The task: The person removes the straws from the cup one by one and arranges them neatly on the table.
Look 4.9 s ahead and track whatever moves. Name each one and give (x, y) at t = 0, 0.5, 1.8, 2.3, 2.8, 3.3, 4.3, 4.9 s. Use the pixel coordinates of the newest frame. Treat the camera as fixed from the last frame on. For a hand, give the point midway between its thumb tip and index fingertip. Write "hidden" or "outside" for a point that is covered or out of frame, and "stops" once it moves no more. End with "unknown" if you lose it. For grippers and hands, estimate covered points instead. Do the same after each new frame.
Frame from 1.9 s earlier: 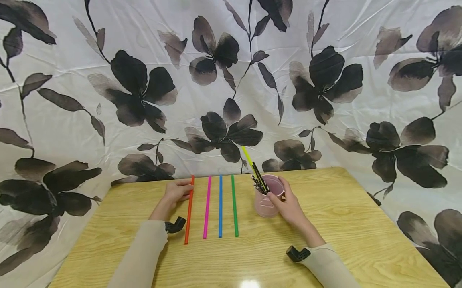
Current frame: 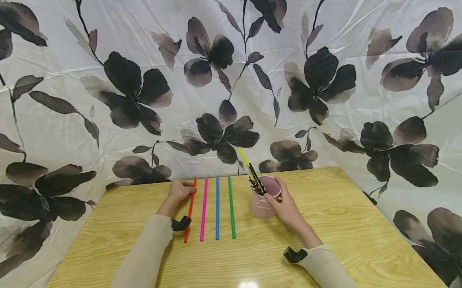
yellow straw: (249, 167) (249, 167) (249, 167) (249, 167) (249, 167) (249, 167) (251, 170) (232, 148)
left hand: (189, 186) (190, 186) (188, 188) (188, 188) (186, 185) (210, 167) (240, 160) (216, 133)

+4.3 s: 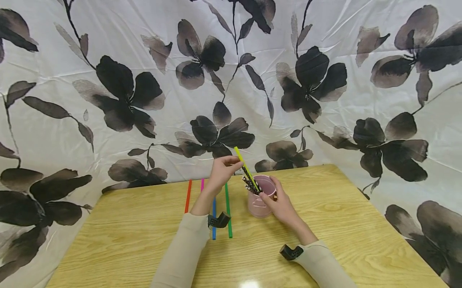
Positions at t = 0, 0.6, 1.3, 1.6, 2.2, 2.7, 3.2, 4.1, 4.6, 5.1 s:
yellow straw: (247, 171) (227, 149) (162, 156) (153, 171) (162, 190) (164, 204) (168, 209) (169, 215) stops
left hand: (235, 161) (209, 135) (147, 129) (142, 142) (157, 162) (163, 174) (167, 182) (169, 189) stops

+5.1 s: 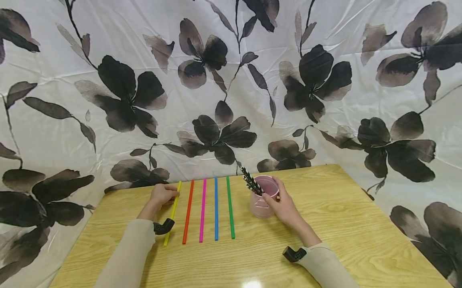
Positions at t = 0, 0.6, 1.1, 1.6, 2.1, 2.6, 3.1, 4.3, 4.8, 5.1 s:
black dotted straw: hidden hidden hidden hidden hidden hidden (254, 189) (198, 180) (153, 174) (146, 190)
left hand: (173, 190) (174, 190) (174, 191) (173, 190) (193, 181) (233, 186) (247, 187) (188, 165) (152, 152) (147, 162)

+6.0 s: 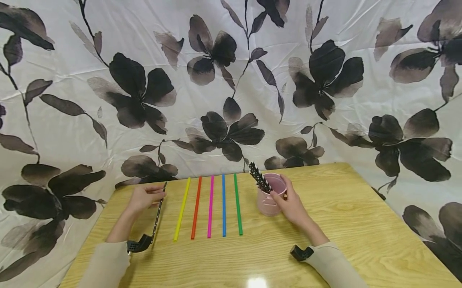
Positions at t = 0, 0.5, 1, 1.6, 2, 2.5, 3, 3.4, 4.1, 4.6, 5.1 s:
black dotted straw: (159, 213) (163, 218) (166, 216) stops
left hand: (160, 189) (163, 196) (167, 197) (169, 196) (168, 200) (168, 201) (168, 200) (167, 199) (213, 184) (252, 189) (257, 186)

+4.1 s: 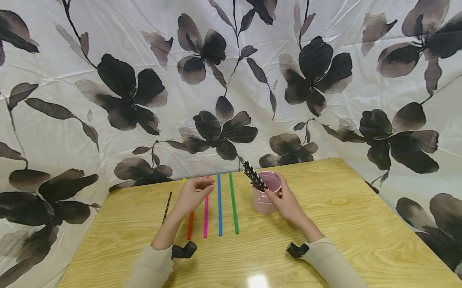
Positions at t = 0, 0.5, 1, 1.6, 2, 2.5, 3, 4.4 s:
black dotted straw: hidden hidden (260, 187) (247, 179) (208, 176) (152, 189) (131, 213) (147, 213)
left hand: (207, 183) (245, 187) (251, 184) (232, 175) (196, 164) (146, 164) (129, 183) (149, 190)

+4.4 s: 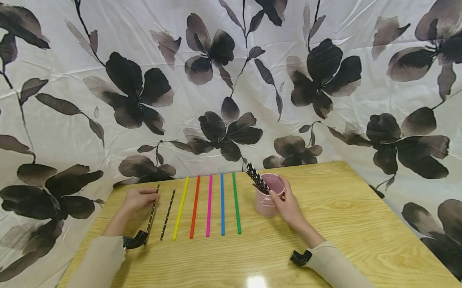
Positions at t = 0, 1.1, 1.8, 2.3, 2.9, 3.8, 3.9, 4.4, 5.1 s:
left hand: (153, 191) (161, 196) (162, 196) (162, 195) (158, 190) (216, 182) (225, 183) (247, 186) (251, 181)

